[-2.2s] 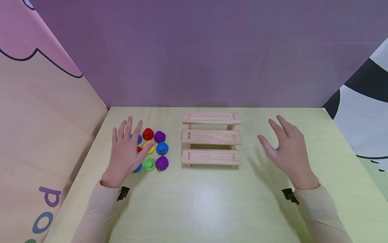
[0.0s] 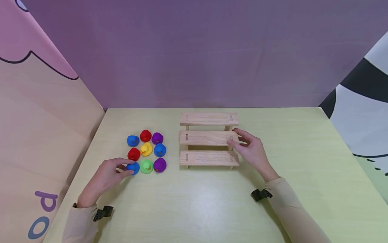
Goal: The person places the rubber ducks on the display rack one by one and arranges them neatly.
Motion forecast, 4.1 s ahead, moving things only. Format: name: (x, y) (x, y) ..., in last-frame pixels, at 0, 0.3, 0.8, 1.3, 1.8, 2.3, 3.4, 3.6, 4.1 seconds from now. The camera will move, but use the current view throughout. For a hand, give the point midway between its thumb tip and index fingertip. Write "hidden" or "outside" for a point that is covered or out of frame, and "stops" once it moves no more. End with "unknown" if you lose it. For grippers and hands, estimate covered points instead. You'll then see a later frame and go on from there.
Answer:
blue rubber duck: (133, 168) (133, 169) (133, 167) (134, 164) (137, 154) (139, 152) (153, 148) (156, 147) (161, 145)
left hand: (144, 167) (144, 167) (144, 164) (143, 162) (147, 154) (150, 152) (162, 148) (165, 147) (169, 146)

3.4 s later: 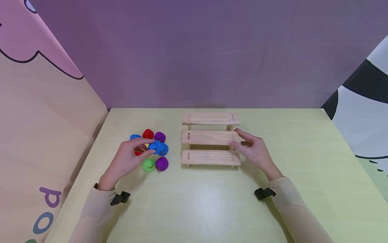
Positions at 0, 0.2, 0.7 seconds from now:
blue rubber duck: (155, 146) (158, 145) (163, 144)

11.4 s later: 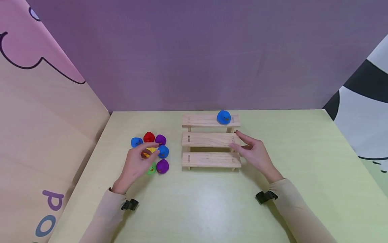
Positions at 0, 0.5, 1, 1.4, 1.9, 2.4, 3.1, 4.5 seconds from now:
red rubber duck: hidden (137, 155) (137, 155) (137, 155) (137, 156) (138, 156) (136, 155) (148, 147)
left hand: (167, 148) (155, 149) (149, 149) (143, 150) (146, 153) (147, 153) (145, 152) (157, 145)

